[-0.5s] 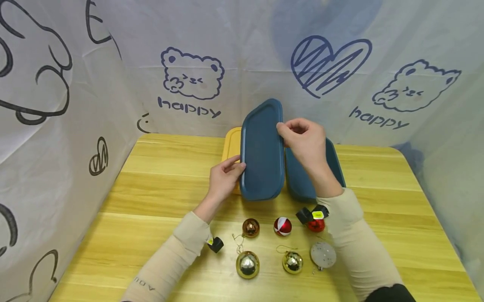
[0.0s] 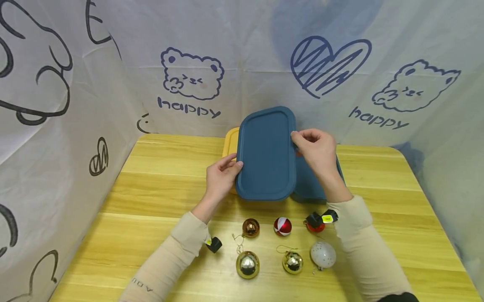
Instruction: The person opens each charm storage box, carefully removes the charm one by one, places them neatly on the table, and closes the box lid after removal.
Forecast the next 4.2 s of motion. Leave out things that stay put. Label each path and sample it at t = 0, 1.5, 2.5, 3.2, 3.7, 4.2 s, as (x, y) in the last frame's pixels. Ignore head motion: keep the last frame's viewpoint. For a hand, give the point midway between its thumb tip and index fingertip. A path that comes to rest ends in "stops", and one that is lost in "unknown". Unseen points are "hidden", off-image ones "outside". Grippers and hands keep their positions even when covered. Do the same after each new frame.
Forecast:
blue plastic box lid: (266, 154) (281, 163) (312, 163) (314, 163) (314, 163) hidden
left hand: (238, 158) (252, 161) (283, 161) (286, 170) (287, 169) unknown
right hand: (288, 137) (301, 151) (327, 154) stops

